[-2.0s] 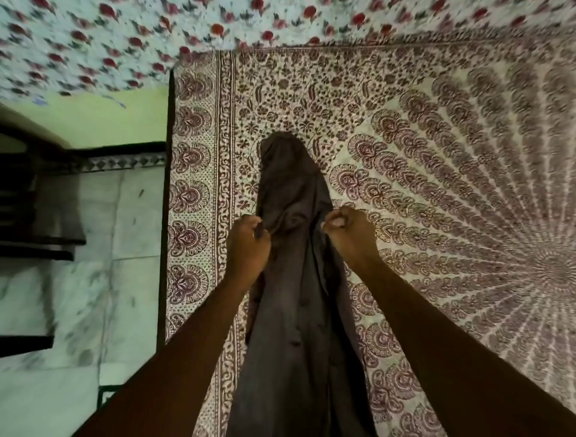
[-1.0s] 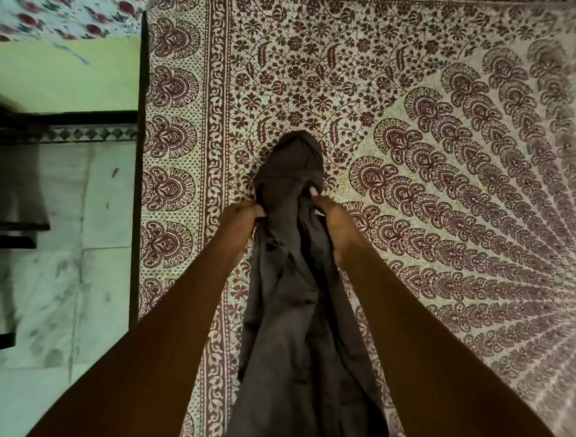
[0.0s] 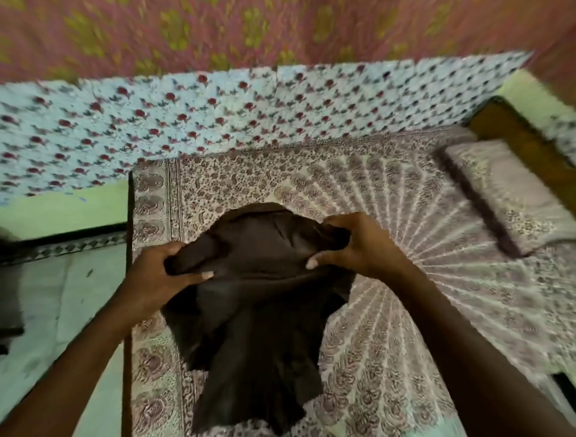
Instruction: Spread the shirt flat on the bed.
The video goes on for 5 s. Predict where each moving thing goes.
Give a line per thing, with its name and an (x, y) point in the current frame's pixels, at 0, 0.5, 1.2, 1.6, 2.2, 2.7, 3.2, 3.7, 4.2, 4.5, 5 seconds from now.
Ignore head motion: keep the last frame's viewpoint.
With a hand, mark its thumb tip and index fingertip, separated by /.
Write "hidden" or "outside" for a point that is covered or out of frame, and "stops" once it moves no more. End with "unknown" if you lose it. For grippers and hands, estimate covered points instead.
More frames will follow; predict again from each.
dark brown long-sleeved shirt: (259, 320) (523, 366) outside outside outside outside outside (454, 254) (412, 257) (390, 242) (368, 248)
left hand: (220, 276)/(204, 260) (344, 272)/(329, 263) outside/(575, 272) outside outside outside (487, 295)/(488, 283) (348, 205)/(341, 215) (349, 238)/(348, 227) (322, 211)/(322, 195) (319, 214)/(307, 193)
right hand: (305, 262)/(318, 245) (547, 235)/outside outside outside outside outside outside (518, 192)/(508, 186) (426, 214)/(428, 212) (413, 188)/(411, 183) (391, 191)/(388, 184)

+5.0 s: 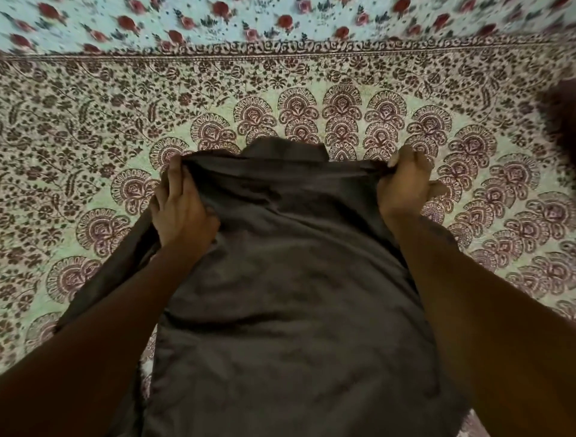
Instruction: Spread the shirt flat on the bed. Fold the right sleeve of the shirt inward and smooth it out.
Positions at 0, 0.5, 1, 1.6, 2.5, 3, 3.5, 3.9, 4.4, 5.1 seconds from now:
dark brown long-sleeved shirt: (292, 311) (283, 283) (291, 280) (291, 279) (292, 289) (288, 302) (287, 325) stops
left hand: (209, 213)/(181, 164) (269, 247)/(244, 202) (273, 259)/(234, 189) (264, 265)/(234, 186) (220, 408)/(193, 367) outside outside outside outside outside
right hand: (395, 183)/(395, 163) (305, 239)/(306, 209) (313, 211)/(320, 181) (263, 166)/(283, 137) (342, 330)/(369, 303) outside/(396, 427) outside outside outside outside/(343, 398)

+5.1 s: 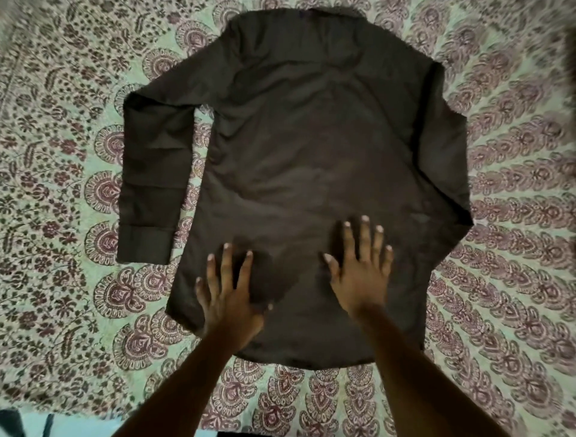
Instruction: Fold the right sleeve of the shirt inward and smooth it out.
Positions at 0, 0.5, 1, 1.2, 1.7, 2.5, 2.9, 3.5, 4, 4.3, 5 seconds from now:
dark brown long-sleeved shirt: (315, 180) (315, 180) (310, 182) (323, 187) (364, 186) (441, 173) (567, 149) (523, 136) (354, 155) stops
left hand: (276, 309)/(251, 251) (328, 271)/(321, 209) (381, 285)/(373, 218) (389, 266)/(375, 222) (505, 191)/(505, 186) outside outside outside (405, 103)/(396, 77) (401, 104)/(395, 80) (404, 106)/(398, 83)
right hand: (330, 253)/(350, 226) (372, 235)/(385, 206) (445, 231)/(470, 229) (480, 222)/(482, 218) (571, 226)/(552, 213) outside outside outside (472, 118)/(479, 87) (421, 110)/(427, 87) (473, 119)/(490, 98)

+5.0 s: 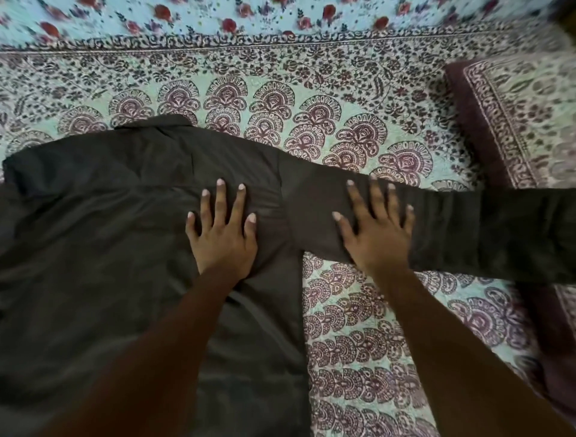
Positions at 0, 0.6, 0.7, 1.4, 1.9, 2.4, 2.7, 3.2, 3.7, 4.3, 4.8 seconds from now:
left hand: (250, 216)/(238, 188) (384, 251)/(375, 206) (384, 251)/(374, 208) (388, 250)/(380, 208) (273, 306)/(255, 266) (208, 321)/(189, 277) outside/(230, 414) outside/(215, 417) outside/(182, 430) outside outside
right hand: (340, 214)/(356, 183) (428, 236)/(436, 199) (451, 244)/(461, 204) outside (296, 246)/(306, 203) (246, 328)/(250, 276) (221, 294)/(230, 244) (247, 400)/(269, 345) outside outside outside

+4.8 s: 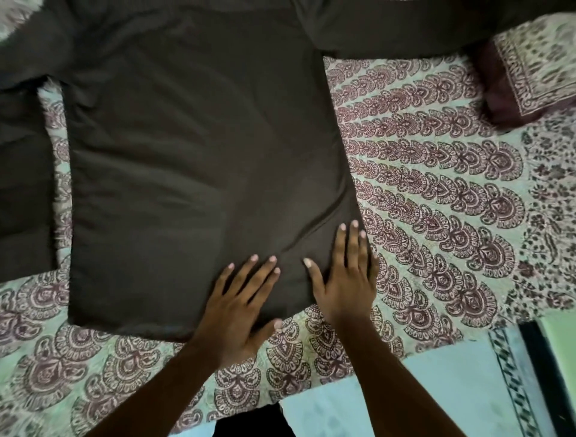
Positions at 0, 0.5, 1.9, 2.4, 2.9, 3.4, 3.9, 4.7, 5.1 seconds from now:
left hand: (278, 317)/(273, 269) (270, 288)/(265, 241) (274, 314)/(279, 271) (273, 314)/(279, 271) (250, 233)/(239, 197) (248, 306)/(239, 260) (164, 320)/(143, 292) (127, 242)/(116, 205) (83, 265)/(89, 245)
right hand: (311, 258)/(347, 228) (329, 277)/(368, 252) (279, 226)/(284, 191) (298, 209)/(324, 180) (287, 190)/(311, 159) (333, 244)/(372, 226) (207, 322)/(187, 290) (159, 238)/(154, 203) (125, 260)/(113, 212)

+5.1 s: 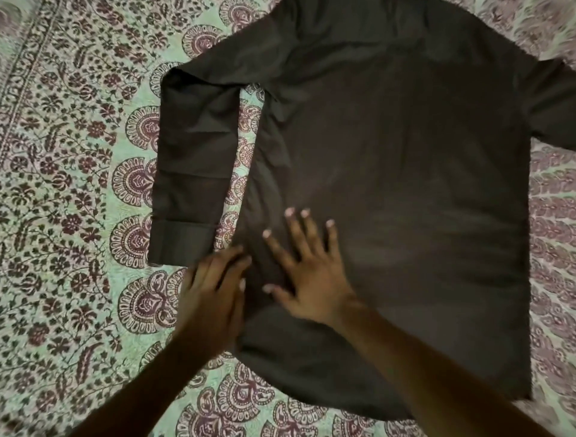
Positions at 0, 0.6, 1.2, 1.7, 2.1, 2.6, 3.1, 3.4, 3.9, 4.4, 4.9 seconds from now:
left hand: (242, 280)/(247, 258) (266, 250)/(257, 208) (288, 140)/(282, 100) (287, 141)/(278, 99) (290, 139)/(281, 100) (323, 101)/(318, 26) (322, 107)/(321, 26) (384, 152)/(401, 83) (384, 173)/(402, 87) (381, 174)/(382, 125) (342, 251)/(336, 201)
right hand: (269, 282)/(272, 231) (371, 168)/(403, 138) (341, 164)/(356, 133) (293, 100)/(298, 74) (395, 101)/(431, 94) (378, 82)/(400, 63) (423, 106)/(458, 94) (411, 109)/(438, 89) (435, 128)/(470, 110) (470, 192)/(507, 187) (431, 240)/(464, 216)

